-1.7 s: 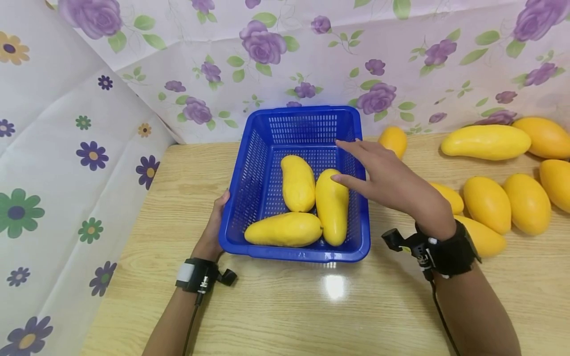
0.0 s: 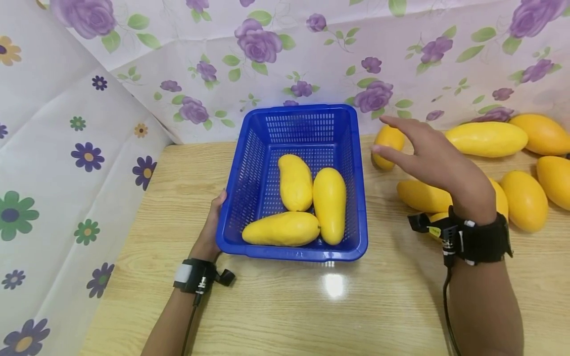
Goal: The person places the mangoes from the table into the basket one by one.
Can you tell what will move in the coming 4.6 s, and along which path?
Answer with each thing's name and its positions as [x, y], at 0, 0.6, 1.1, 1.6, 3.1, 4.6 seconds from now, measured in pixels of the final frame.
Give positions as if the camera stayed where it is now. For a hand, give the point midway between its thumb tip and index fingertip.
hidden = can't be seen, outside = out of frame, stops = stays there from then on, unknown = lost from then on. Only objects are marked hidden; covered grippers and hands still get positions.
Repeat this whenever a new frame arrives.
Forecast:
long yellow mango: [484, 139] [484, 139] [484, 139] [484, 139] [477, 137] [456, 133]
right hand: [372, 135] [404, 122] [433, 113] [467, 109] [470, 133] [455, 130]

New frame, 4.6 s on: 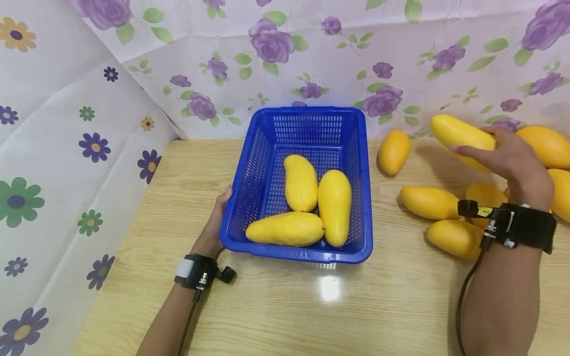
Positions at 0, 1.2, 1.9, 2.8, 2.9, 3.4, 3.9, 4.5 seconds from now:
long yellow mango: [468, 140] [416, 116] [370, 122] [334, 134] [329, 135] [311, 147] [309, 155] [315, 158]
right hand: [462, 138] [414, 119] [374, 123] [344, 132] [339, 134] [318, 147] [316, 156] [318, 160]

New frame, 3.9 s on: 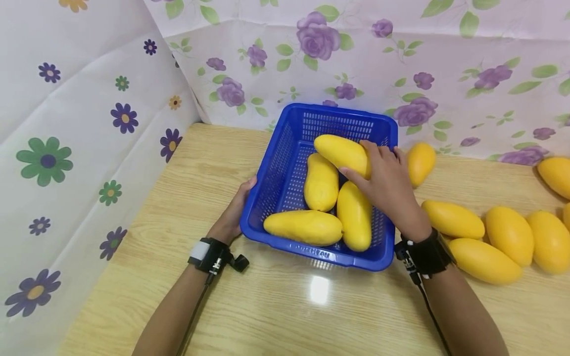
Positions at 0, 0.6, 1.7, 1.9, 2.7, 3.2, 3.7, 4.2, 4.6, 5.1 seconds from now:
right hand: [347, 157] [348, 161] [350, 168] [352, 168] [371, 170] [395, 174] [434, 173] [468, 182] [499, 186] [504, 197]

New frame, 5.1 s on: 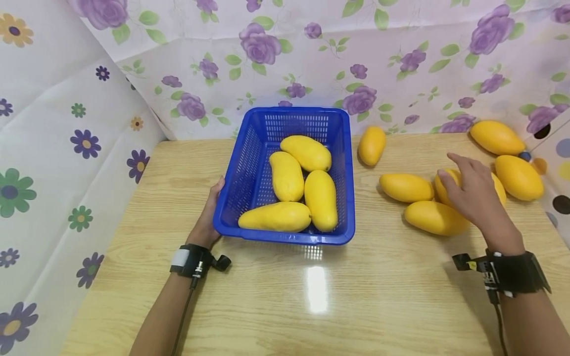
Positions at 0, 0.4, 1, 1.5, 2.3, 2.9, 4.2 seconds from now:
oval orange-yellow mango: [449, 186] [449, 186] [450, 186] [451, 186] [451, 179] [435, 166] [319, 159]
right hand: [438, 163] [436, 169] [432, 176] [434, 177] [435, 172] [421, 159] [306, 147]

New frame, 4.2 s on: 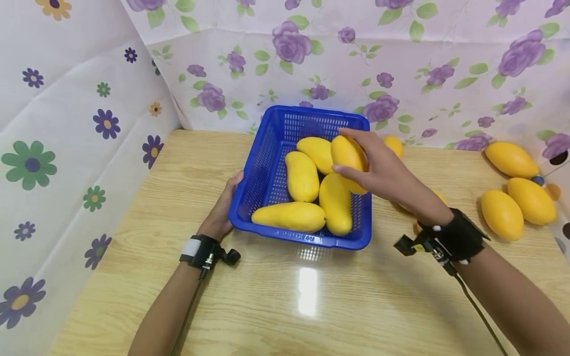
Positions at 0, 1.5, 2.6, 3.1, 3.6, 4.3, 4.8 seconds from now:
oval orange-yellow mango: [350, 162] [272, 181] [274, 186] [275, 186] stops
right hand: [332, 150] [259, 170] [266, 182] [269, 178] [293, 166] [329, 166] [348, 146]

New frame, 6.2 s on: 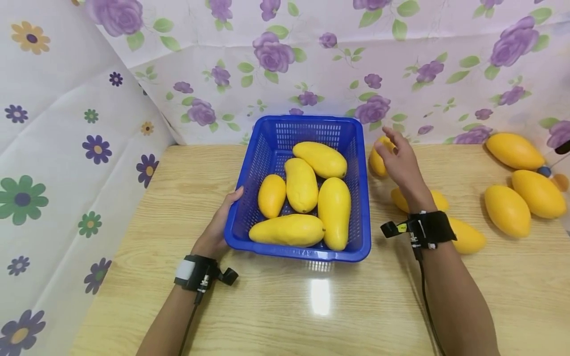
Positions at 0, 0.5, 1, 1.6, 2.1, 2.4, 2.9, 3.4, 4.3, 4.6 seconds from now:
small orange-yellow mango: [380, 157] [382, 154] [384, 153] [387, 150] [384, 140] [360, 144] [327, 171] [305, 199] [290, 200] [290, 200]
right hand: [375, 135] [376, 149] [377, 152] [381, 147] [378, 133] [353, 141] [320, 170] [299, 200] [287, 199] [287, 200]

